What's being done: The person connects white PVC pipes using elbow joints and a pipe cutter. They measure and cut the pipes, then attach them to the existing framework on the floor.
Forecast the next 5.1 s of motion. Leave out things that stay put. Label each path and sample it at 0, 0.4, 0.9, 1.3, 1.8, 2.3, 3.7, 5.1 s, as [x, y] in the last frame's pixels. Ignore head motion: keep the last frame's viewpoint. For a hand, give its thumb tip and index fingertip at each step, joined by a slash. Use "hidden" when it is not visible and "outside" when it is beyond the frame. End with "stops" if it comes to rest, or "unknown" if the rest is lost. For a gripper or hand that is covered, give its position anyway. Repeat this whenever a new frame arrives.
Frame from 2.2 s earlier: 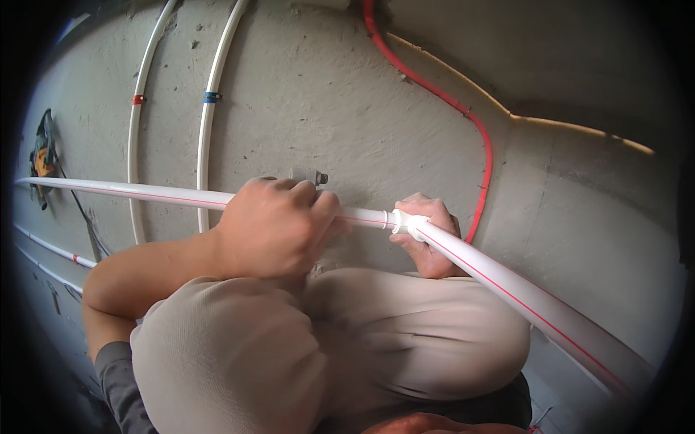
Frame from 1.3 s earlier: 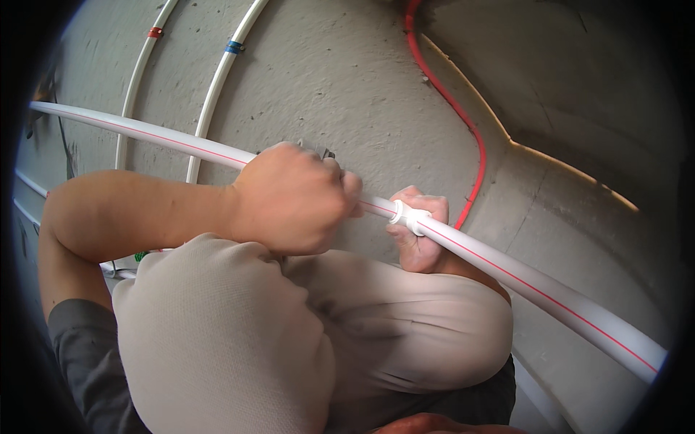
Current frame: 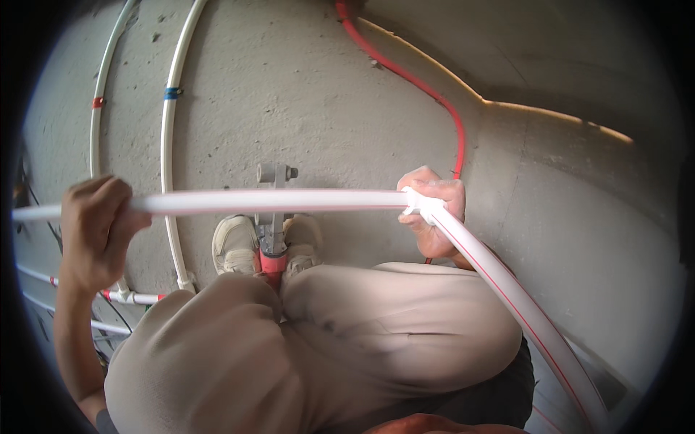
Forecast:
white pipe with red stripe and elbow joint: [326, 200] [339, 216] [347, 157] [392, 97] outside [540, 11] [459, 165] [382, 168]
left hand: [143, 218]/[117, 220] [127, 234]/[98, 239] [75, 160]/[53, 184] unknown
right hand: [397, 223]/[399, 201] [405, 232]/[411, 200] [403, 182]/[428, 159] [471, 179]/[476, 127] [550, 147]/[557, 126] [583, 154]/[578, 132] [499, 217]/[518, 183] [452, 183]/[453, 164]

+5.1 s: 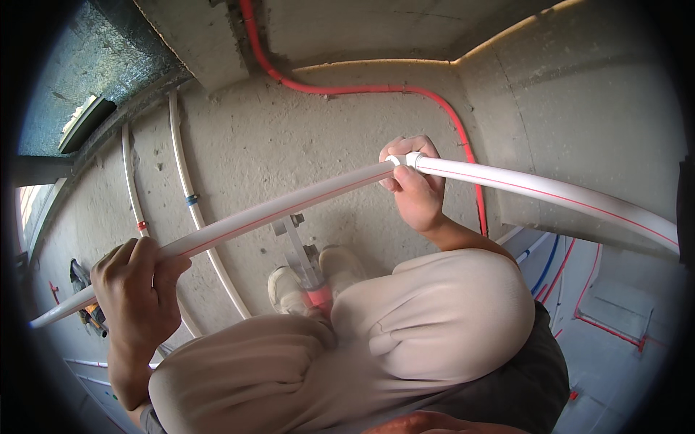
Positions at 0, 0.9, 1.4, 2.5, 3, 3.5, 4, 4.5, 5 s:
white pipe with red stripe and elbow joint: [299, 201] [282, 208] [278, 203] [223, 218] [234, 213] hidden hidden hidden hidden
left hand: [175, 254]/[157, 272] [186, 249]/[168, 265] [191, 241]/[173, 258] [211, 237]/[185, 251] [212, 232]/[184, 243] unknown
right hand: [401, 171]/[395, 154] [389, 174]/[386, 155] [418, 179]/[390, 159] [410, 157]/[411, 139] [405, 112]/[397, 86] unknown

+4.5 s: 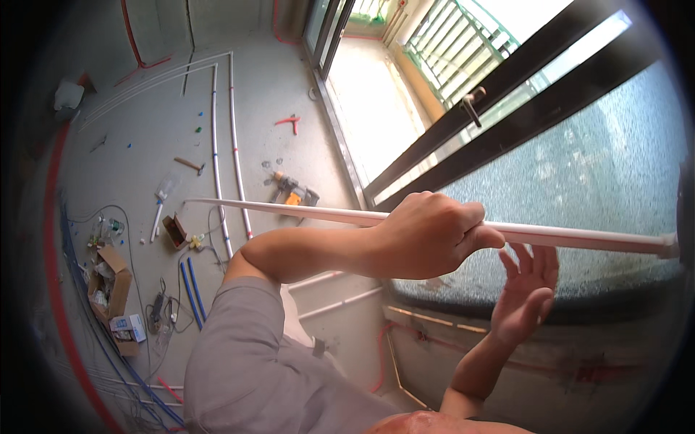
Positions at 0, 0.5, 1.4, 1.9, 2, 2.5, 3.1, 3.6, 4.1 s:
white pipe with red stripe and elbow joint: [494, 231] outside [417, 25] [417, 25] [410, 28] [430, 40] [436, 21] [402, 8] [392, 11]
left hand: [494, 239]/[462, 235] outside [322, 74]/[311, 77] [295, 73]/[292, 73] [323, 68]/[320, 68] [358, 69]/[355, 68] [385, 37]/[382, 38] [369, 28]/[367, 30] [362, 31]/[361, 32]
right hand: [552, 297]/[548, 235] outside outside/[443, 1] [502, 3]/[497, 4] outside/[482, 1] [526, 24]/[527, 27] [518, 12]/[518, 16] outside outside

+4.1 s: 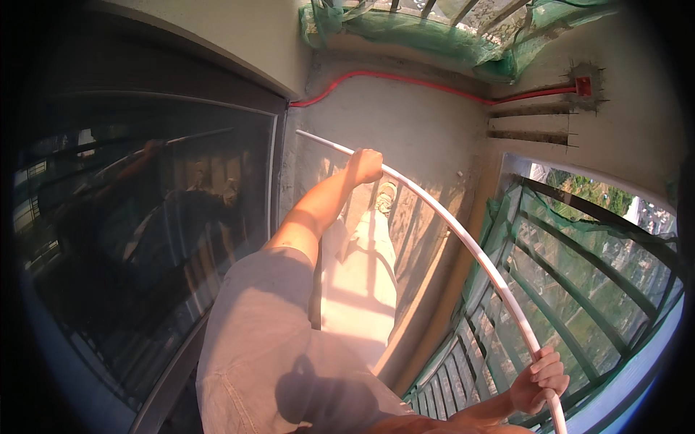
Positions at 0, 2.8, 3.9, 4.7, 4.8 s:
white pipe with red stripe and elbow joint: [462, 233] [417, 131] [412, 127] [406, 127] [400, 126]
left hand: [375, 170]/[373, 168] [362, 122]/[361, 120] [359, 121]/[357, 119] [380, 124]/[378, 122] [369, 123]/[368, 120]

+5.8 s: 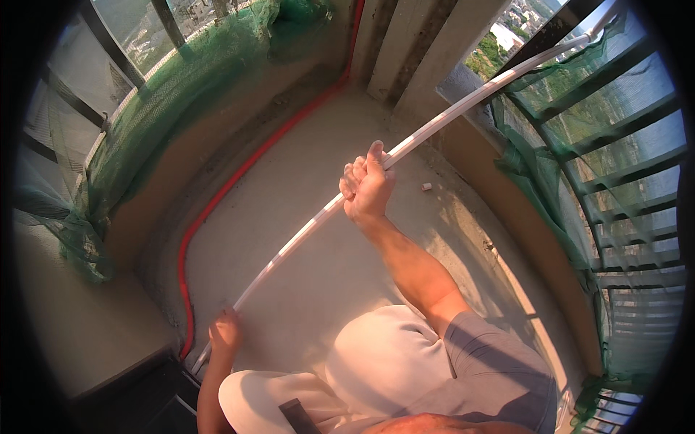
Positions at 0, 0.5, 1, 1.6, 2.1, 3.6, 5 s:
white pipe with red stripe and elbow joint: [335, 204] [358, 188] [343, 205] [368, 179] [326, 196] [286, 195] [293, 191]
left hand: [235, 319]/[230, 317] [228, 327]/[225, 328] [221, 330]/[219, 334] [239, 316]/[232, 319] [227, 327]/[222, 330] [233, 311]/[227, 312] [238, 309]/[229, 309]
right hand: [382, 140]/[373, 168] [347, 176]/[338, 193] [388, 160]/[376, 176] [358, 180]/[345, 197] [386, 135]/[364, 134] [310, 137]/[304, 153] [306, 158]/[313, 179]

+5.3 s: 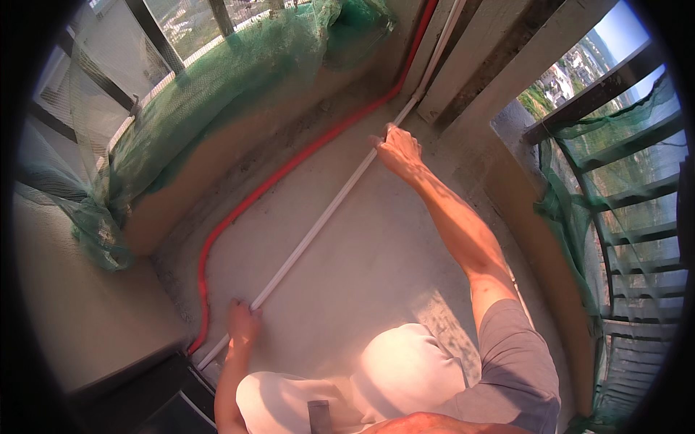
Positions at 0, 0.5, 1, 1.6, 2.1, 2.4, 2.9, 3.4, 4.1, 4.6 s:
white pipe with red stripe and elbow joint: [340, 197] [346, 180] [345, 180] [342, 173] [340, 182] [344, 188] [300, 245] stops
left hand: [257, 312]/[248, 310] [257, 313]/[249, 311] [268, 303]/[260, 301] [267, 301]/[258, 297] [269, 299]/[260, 297] [270, 298]/[260, 297] [274, 296]/[263, 292] [272, 370]/[268, 366] unknown
right hand: [373, 136]/[387, 136] outside outside outside outside outside [399, 100]/[383, 84] [342, 343]/[335, 326] unknown

